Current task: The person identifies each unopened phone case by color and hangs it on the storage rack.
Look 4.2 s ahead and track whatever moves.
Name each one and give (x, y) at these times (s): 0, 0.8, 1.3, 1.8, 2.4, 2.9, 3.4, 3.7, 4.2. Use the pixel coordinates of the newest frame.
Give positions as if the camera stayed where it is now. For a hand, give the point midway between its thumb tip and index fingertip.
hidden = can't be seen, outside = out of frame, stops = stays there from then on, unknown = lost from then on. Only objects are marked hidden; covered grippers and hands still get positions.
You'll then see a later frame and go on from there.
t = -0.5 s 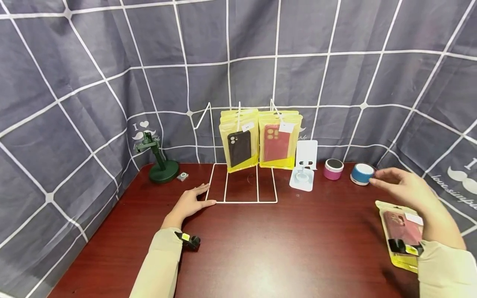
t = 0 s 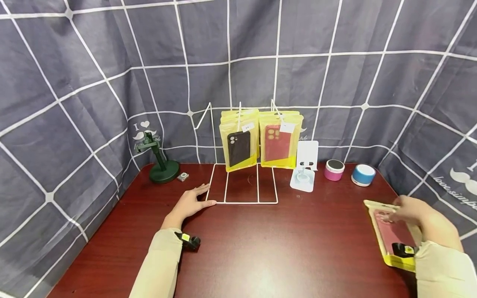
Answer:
red phone case in yellow packaging: hidden hidden (367, 221) (357, 206) (340, 176) (302, 159) (289, 156) (285, 155) (280, 147)

